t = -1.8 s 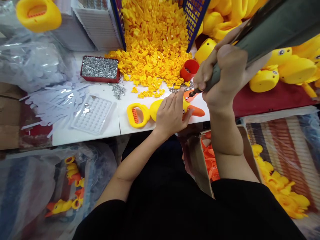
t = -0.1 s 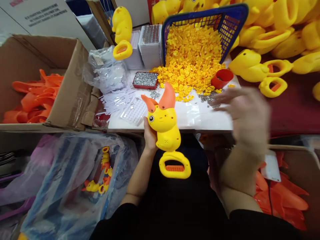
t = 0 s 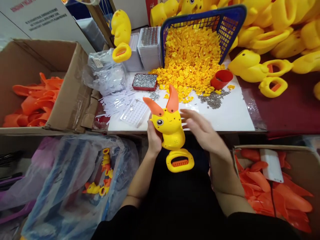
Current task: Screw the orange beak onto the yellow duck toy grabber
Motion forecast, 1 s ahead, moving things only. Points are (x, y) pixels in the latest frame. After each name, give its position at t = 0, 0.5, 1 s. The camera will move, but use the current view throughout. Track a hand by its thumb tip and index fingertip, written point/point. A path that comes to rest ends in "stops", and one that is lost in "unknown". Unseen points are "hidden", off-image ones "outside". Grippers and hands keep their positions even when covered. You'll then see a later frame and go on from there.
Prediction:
yellow duck grabber with orange beak: (172, 133) (189, 122) (193, 119)
left hand: (146, 117)/(158, 107) (181, 103)/(181, 114) (161, 96)/(162, 99)
right hand: (187, 118)/(180, 111) (193, 119)/(201, 109) (196, 117)/(222, 110)

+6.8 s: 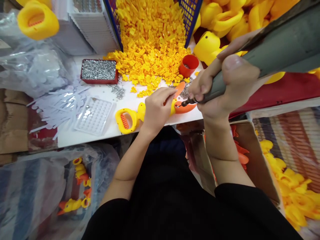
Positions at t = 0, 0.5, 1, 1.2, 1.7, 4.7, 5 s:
grey electric screwdriver: (258, 63) (250, 57) (242, 51) (240, 45) (278, 37) (249, 45) (251, 36)
left hand: (172, 95)/(179, 96) (172, 95)/(180, 97) (171, 96)/(178, 98) (171, 95)/(177, 100) (173, 98)/(178, 98) (180, 106)/(182, 85) (183, 106)/(180, 86)

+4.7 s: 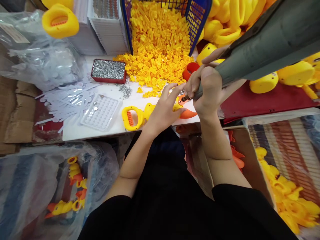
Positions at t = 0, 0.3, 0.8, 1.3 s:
yellow duck grabber with orange beak: (157, 111) (157, 111) (156, 120) (166, 131)
grey electric screwdriver: (247, 57) (249, 50) (283, 83) (317, 81)
left hand: (183, 107)/(187, 88) (186, 108)/(185, 88) (173, 124)/(183, 109) (188, 138)/(197, 120)
right hand: (204, 66)/(210, 64) (200, 67)/(207, 60) (280, 70)/(293, 71) (280, 91)/(288, 77)

